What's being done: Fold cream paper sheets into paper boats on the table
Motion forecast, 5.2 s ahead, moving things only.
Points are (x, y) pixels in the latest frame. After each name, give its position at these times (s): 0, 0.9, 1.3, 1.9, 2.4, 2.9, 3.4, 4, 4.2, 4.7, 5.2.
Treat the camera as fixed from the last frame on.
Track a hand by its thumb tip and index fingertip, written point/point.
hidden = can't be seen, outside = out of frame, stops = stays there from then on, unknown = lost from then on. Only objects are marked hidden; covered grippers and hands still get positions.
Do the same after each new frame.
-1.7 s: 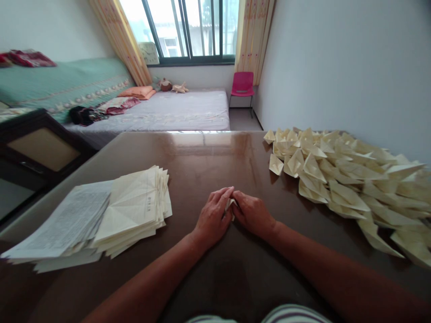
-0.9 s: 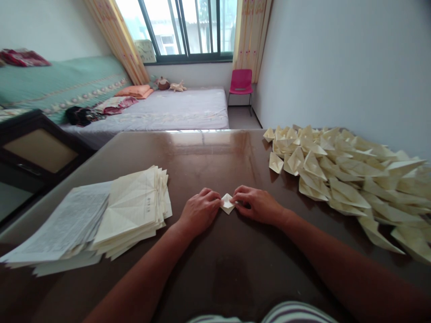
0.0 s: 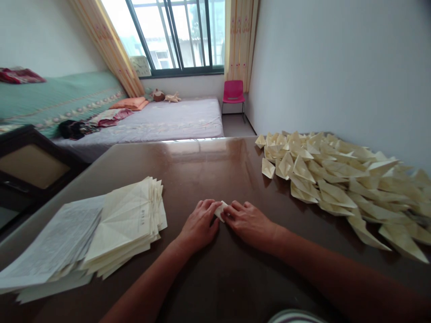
left hand: (217, 219)/(223, 206) (216, 211)/(220, 203) (221, 216)/(222, 202) (220, 211)/(221, 213) (219, 205)/(219, 209) (215, 200)/(217, 207) (221, 208)/(222, 209) (220, 207)/(222, 204) (220, 209)/(225, 205) (225, 228)/(231, 219) (225, 231)/(229, 222)
right hand: (230, 226)/(223, 218) (234, 200)/(228, 197) (227, 215)/(224, 202) (225, 213)/(226, 211) (226, 215)/(228, 222) (224, 214)/(231, 222) (225, 211)/(225, 212) (226, 205)/(227, 209) (229, 204)/(230, 204) (237, 216)/(223, 207) (238, 218)/(225, 209)

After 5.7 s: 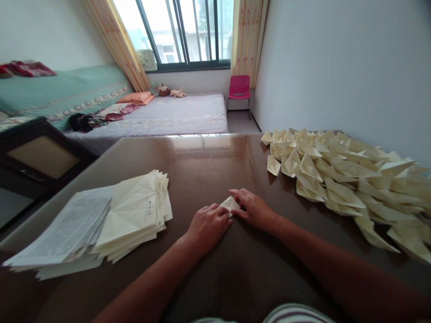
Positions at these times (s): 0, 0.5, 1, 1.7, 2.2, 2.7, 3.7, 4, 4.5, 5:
cream folded paper boat: (230, 205) (227, 208) (228, 213) (229, 211) (225, 188) (225, 194) (226, 197) (228, 200) stops
left hand: (231, 222)/(227, 223) (224, 207)/(223, 202) (224, 209)/(224, 209) (223, 206)/(223, 207) (209, 188)/(209, 189) (212, 192)/(211, 192) (218, 194)/(215, 192) (227, 203)/(223, 200) (228, 205)/(226, 203) (221, 209)/(221, 198)
right hand: (234, 208)/(229, 192) (232, 208)/(229, 203) (229, 208)/(229, 209) (231, 204)/(231, 205) (241, 185)/(243, 186) (231, 212)/(233, 179) (234, 196)/(240, 198) (232, 200)/(237, 194) (231, 208)/(235, 205) (232, 207)/(233, 196)

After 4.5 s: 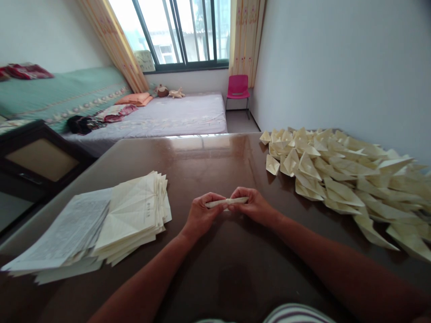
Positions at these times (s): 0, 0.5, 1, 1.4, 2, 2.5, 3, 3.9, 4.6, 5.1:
cream folded paper boat: (227, 202) (229, 200) (228, 198) (233, 202) (233, 207) (249, 205) (348, 183) hidden hidden hidden
left hand: (228, 205)/(225, 204) (220, 210)/(220, 198) (216, 206)/(219, 208) (223, 210)/(227, 213) (224, 210)/(226, 215) (227, 213)/(237, 203) (229, 218)/(237, 215) (143, 236)/(149, 207) (120, 241)/(133, 219) (119, 249)/(133, 224)
right hand: (230, 209)/(234, 205) (232, 208)/(232, 197) (234, 207)/(238, 206) (232, 208)/(232, 201) (235, 214)/(230, 208) (254, 209)/(255, 212) (353, 183)/(351, 181) (247, 229)/(243, 228) (236, 238)/(232, 233) (235, 236)/(233, 231)

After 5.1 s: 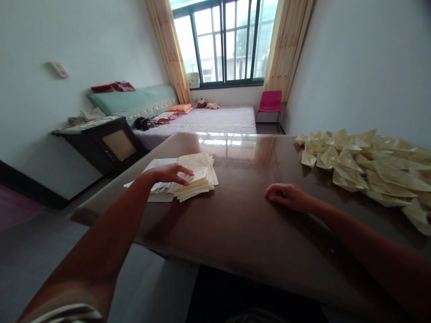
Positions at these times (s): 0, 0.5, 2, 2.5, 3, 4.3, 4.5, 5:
cream paper sheet with writing: (193, 170) (193, 170) (260, 189) (265, 185) stops
left hand: (189, 185)/(194, 177) (190, 187)/(194, 179) (262, 214)/(263, 214) (253, 186)/(248, 191) (252, 185)/(253, 183) (265, 207)/(270, 194) (265, 206)/(271, 194) (254, 196)/(257, 194)
right hand: (271, 198)/(268, 197) (272, 198)/(268, 198) (278, 205)/(271, 205) (276, 186)/(292, 193) (272, 182)/(277, 184) (274, 180)/(273, 180) (275, 194)/(269, 191) (281, 195)/(281, 197)

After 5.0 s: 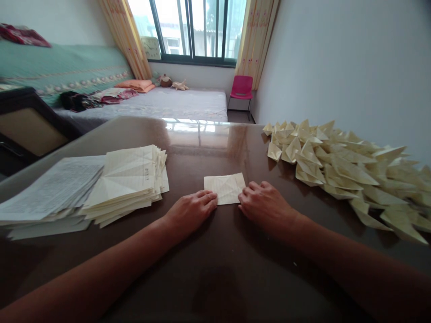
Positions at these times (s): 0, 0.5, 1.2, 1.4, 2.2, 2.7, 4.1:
left hand: (214, 208)/(218, 203) (208, 198)/(212, 196) (209, 216)/(223, 216) (208, 215)/(220, 215) (205, 214)/(215, 209) (219, 234)/(227, 205) (216, 225)/(224, 208)
right hand: (245, 204)/(245, 205) (240, 198)/(239, 199) (241, 200)/(238, 202) (235, 191)/(237, 191) (231, 186)/(236, 188) (232, 186)/(235, 187) (245, 212)/(237, 197)

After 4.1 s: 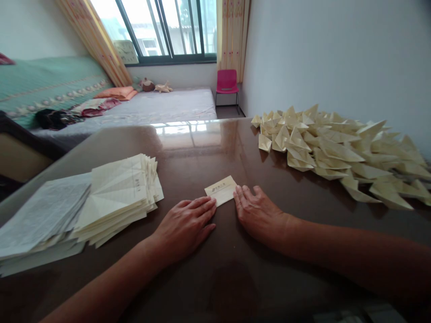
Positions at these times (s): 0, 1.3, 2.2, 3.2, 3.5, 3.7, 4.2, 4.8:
cream paper sheet with writing: (222, 191) (226, 183) (222, 190) (218, 193) (216, 188) stops
left hand: (214, 226)/(220, 207) (211, 209)/(214, 186) (207, 196)/(212, 185) (206, 209)/(218, 203) (204, 209)/(216, 203) (203, 209)/(216, 203) (205, 209)/(215, 201) (208, 213)/(219, 202)
right hand: (242, 208)/(233, 194) (234, 173)/(230, 173) (235, 167)/(230, 161) (233, 209)/(228, 207) (228, 200)/(232, 204) (228, 193)/(234, 197) (226, 192)/(233, 193) (227, 191)/(233, 192)

